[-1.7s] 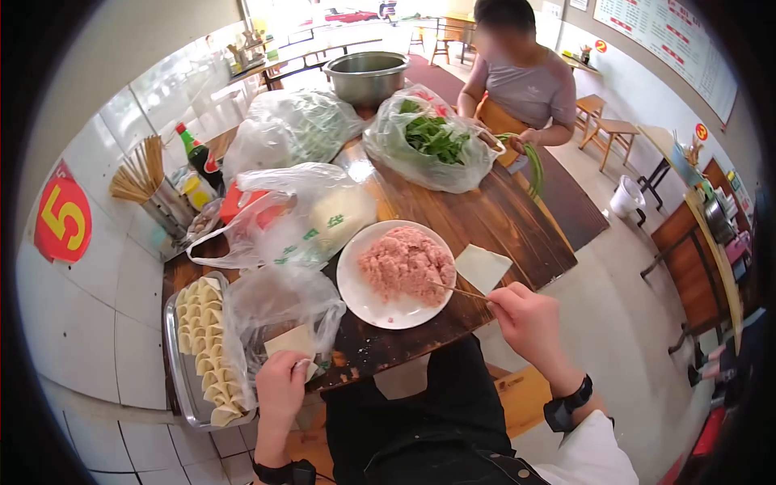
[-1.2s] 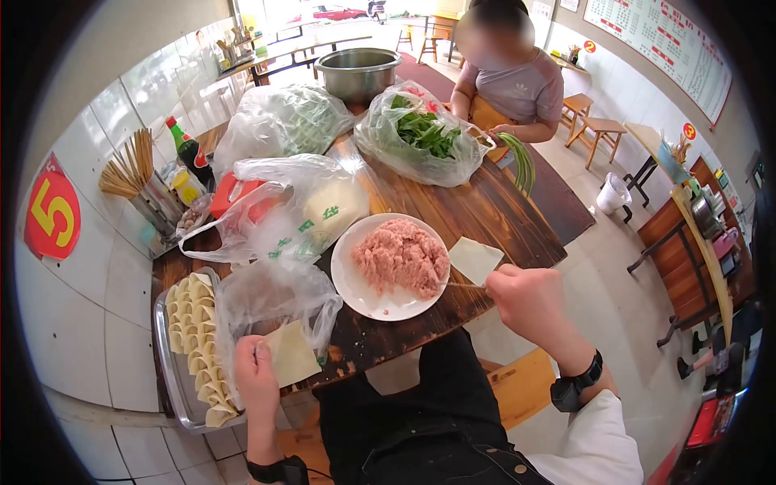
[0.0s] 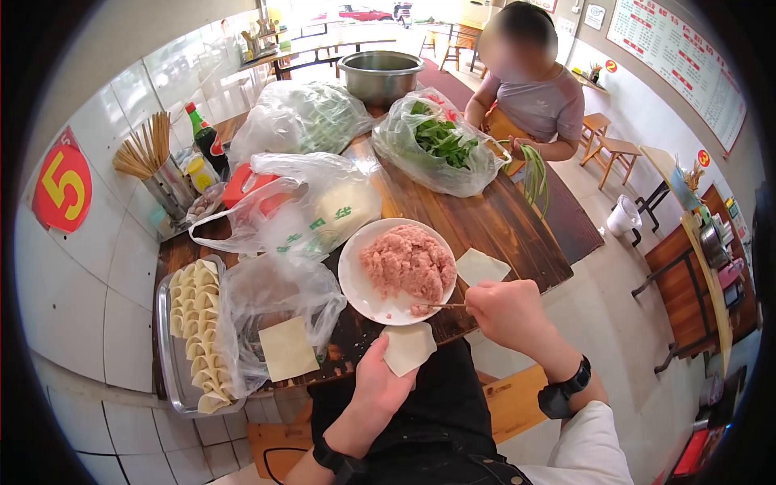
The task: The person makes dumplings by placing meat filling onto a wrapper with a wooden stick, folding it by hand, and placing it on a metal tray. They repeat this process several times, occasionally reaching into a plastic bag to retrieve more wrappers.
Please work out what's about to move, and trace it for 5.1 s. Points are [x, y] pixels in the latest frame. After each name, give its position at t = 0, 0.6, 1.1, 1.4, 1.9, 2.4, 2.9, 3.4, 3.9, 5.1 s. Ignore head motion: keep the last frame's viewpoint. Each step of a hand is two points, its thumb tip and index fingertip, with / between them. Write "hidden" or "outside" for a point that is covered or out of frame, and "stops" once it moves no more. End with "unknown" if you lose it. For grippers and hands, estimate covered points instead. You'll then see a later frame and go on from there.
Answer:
flat wooden stick: [446, 306] [443, 344] [442, 296] [376, 349] [398, 331] [402, 328] [413, 304] [343, 340] [378, 324] [395, 341]
square dumpling wrapper: [409, 347] [407, 349] [402, 348] [387, 341] [371, 349] [385, 344] [384, 347] [374, 350] [375, 349] [175, 331]
left hand: [385, 333]/[404, 321] [382, 336]/[403, 324] [378, 342]/[393, 321] [371, 333]/[390, 312] [366, 335]/[374, 315] [378, 332]/[387, 311] [359, 333]/[376, 333] [380, 340]/[382, 329] [386, 356]/[366, 317] [180, 344]/[178, 331]
right hand: [479, 304]/[483, 307] [482, 352]/[477, 348] [433, 333]/[428, 332] [401, 353]/[402, 345] [430, 336]/[430, 323] [408, 356]/[412, 348] [405, 339]/[404, 332] [390, 339]/[395, 332] [392, 341]/[399, 333] [403, 376]/[405, 369]

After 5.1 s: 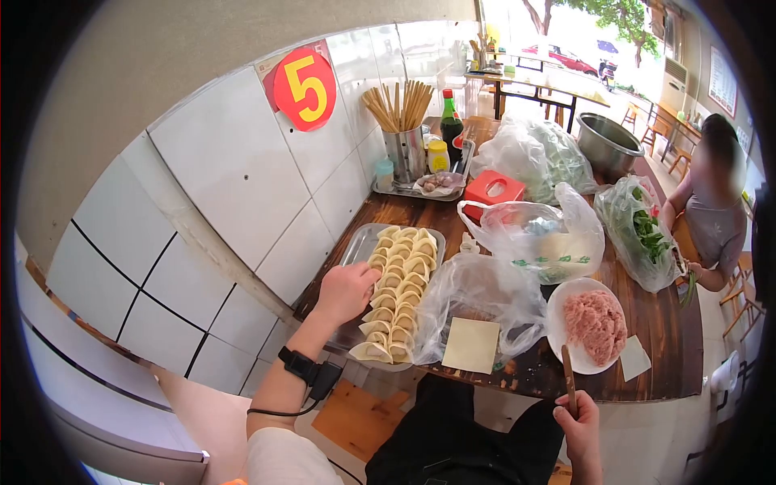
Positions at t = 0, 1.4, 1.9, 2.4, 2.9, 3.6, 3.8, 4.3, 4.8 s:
flat wooden stick: [569, 380] [612, 361] [618, 351] [621, 356] [586, 379] [606, 359] [592, 372] [588, 395] [609, 358]
square dumpling wrapper: [470, 344] [473, 337] [459, 319] [526, 387] [543, 381] [540, 382] [539, 382] [537, 383] [556, 382]
left hand: [369, 287]/[377, 276] [481, 349]/[477, 348] [450, 297]/[470, 292] [528, 368]/[544, 367] [541, 358]/[560, 355] unknown
right hand: [556, 410]/[561, 405] [623, 376]/[622, 367] [626, 370]/[625, 366] [629, 372]/[628, 370] [602, 398]/[602, 396] [613, 372]/[613, 374] [611, 387]/[611, 387] [604, 415]/[606, 407] [590, 383]/[584, 381]

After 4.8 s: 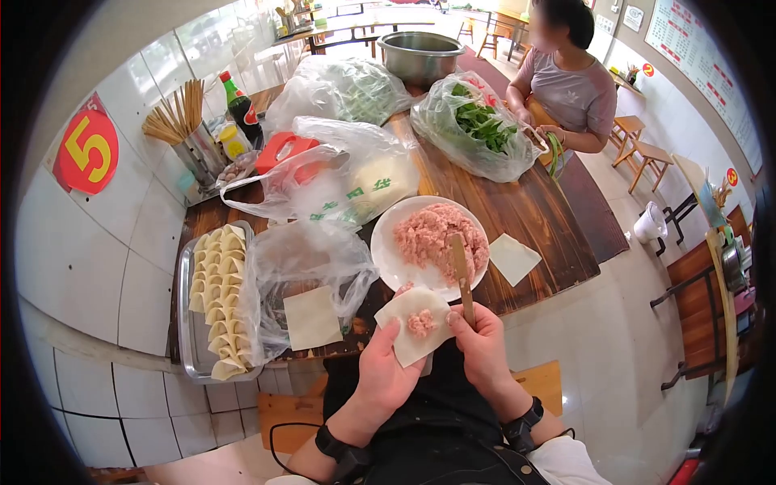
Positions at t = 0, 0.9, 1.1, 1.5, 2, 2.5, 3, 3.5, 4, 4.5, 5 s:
flat wooden stick: [463, 279] [422, 310] [438, 296] [436, 296] [400, 309] [367, 321] [393, 302] [445, 291] [428, 298] [443, 307] [483, 264]
square dumpling wrapper: [415, 325] [393, 326] [396, 328] [396, 325] [400, 326] [398, 329] [390, 336] [191, 315] [201, 311] [203, 305] hidden
left hand: [396, 318]/[411, 292] [386, 313]/[398, 294] [391, 314]/[404, 295] [384, 313]/[397, 297] [398, 316]/[407, 317] [407, 326]/[411, 304] [385, 344]/[385, 314] [189, 322]/[185, 300] [202, 318]/[192, 298] [174, 275]/[178, 268] [343, 333]/[333, 319]
right hand: [450, 316]/[444, 315] [454, 321]/[459, 308] [458, 311]/[464, 305] [414, 337]/[421, 334] [423, 323]/[424, 317] [415, 316]/[412, 307] [400, 340]/[411, 330] [445, 324]/[453, 323] [435, 330]/[443, 330] [453, 334]/[458, 333] [496, 276]/[496, 277]

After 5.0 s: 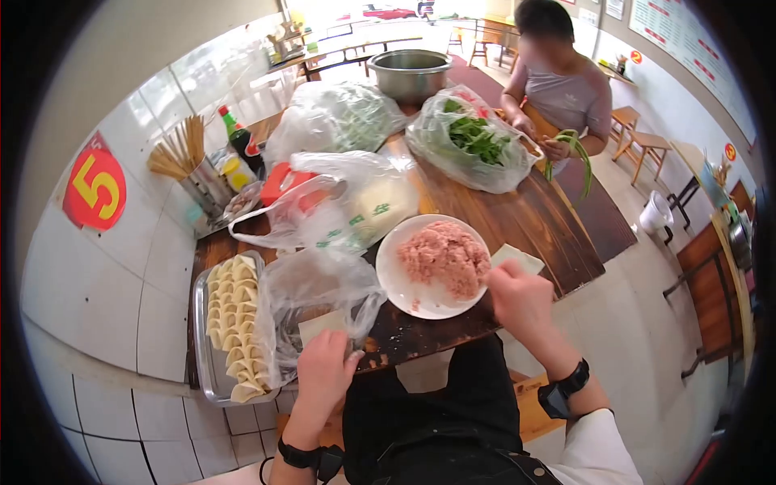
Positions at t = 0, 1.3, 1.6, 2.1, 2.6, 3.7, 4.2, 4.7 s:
flat wooden stick: [484, 276] [467, 294] [472, 293] [460, 299] [460, 307] [450, 328] [442, 340] [466, 314]
square dumpling wrapper: [324, 330] [374, 357] [404, 365] [396, 353] [403, 343] [400, 338] [402, 339] [401, 346]
left hand: [355, 352]/[345, 340] [335, 349]/[359, 330] [379, 356]/[401, 340] [378, 351]/[395, 333] [384, 338]/[403, 321] [379, 329]/[399, 314] [381, 331]/[403, 316] [378, 339]/[399, 324]
right hand: [497, 287]/[497, 288] [494, 301]/[493, 302] [499, 302]/[501, 304] [484, 303]/[487, 305] [491, 314]/[496, 316] [484, 341]/[484, 340] [483, 357]/[474, 348] [491, 326]/[491, 323]

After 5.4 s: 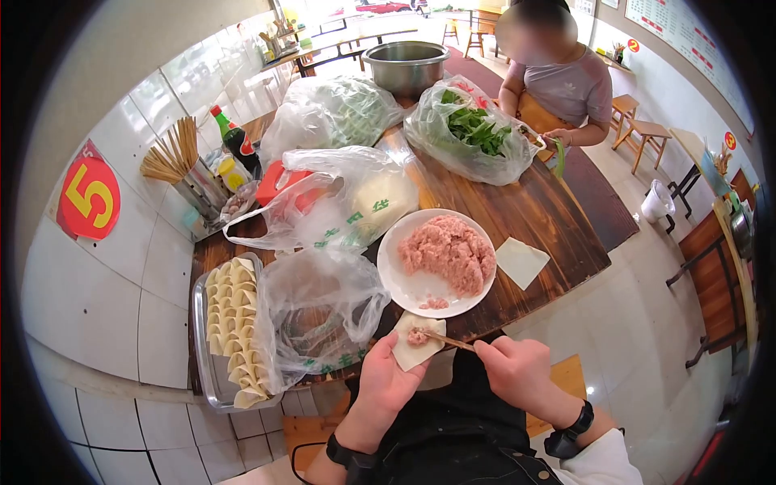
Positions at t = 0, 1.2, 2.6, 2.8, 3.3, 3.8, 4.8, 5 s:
flat wooden stick: [450, 341] [440, 353] [389, 328] [384, 326] [400, 333] [452, 296] [436, 310] [439, 311]
square dumpling wrapper: [417, 339] [408, 345] [413, 332] [414, 336] [413, 332] [319, 380] [225, 357] [225, 355]
left hand: [396, 332]/[415, 316] [395, 334]/[407, 312] [410, 323]/[414, 322] [415, 330]/[416, 321] [418, 335]/[406, 307] [309, 392]/[299, 355] [217, 363]/[217, 351] [219, 363]/[215, 349]
right hand: [492, 356]/[485, 352] [440, 357]/[440, 338] [434, 329]/[440, 324] [429, 325]/[435, 318] [430, 326]/[436, 321] [460, 327]/[464, 324] [450, 332]/[454, 333] [453, 333]/[458, 333]

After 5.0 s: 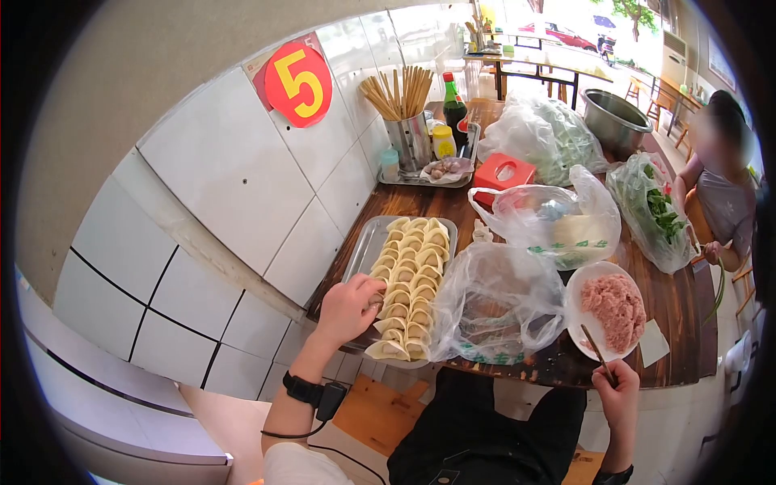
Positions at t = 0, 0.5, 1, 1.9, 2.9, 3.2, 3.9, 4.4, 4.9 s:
flat wooden stick: [597, 353] [594, 355] [629, 349] hidden hidden hidden hidden hidden hidden
green-printed plastic bag of wrappers: [557, 222] [557, 222] [557, 222] [561, 224] [564, 221] [587, 197] [491, 335] [512, 327] [525, 333]
left hand: [374, 304]/[382, 290] [380, 300]/[380, 277] [355, 247]/[371, 244] [564, 213]/[560, 210] [574, 225]/[572, 215] [591, 188]/[596, 177] [509, 327]/[509, 306] [514, 335]/[513, 297] [564, 291]/[564, 288]
right hand: [597, 376]/[600, 377] [595, 377]/[598, 380] [624, 370]/[626, 375] [675, 340]/[676, 355] [681, 343]/[678, 352] [679, 339]/[678, 356] [669, 356]/[669, 374] [595, 334]/[602, 340] [580, 378]/[588, 386]

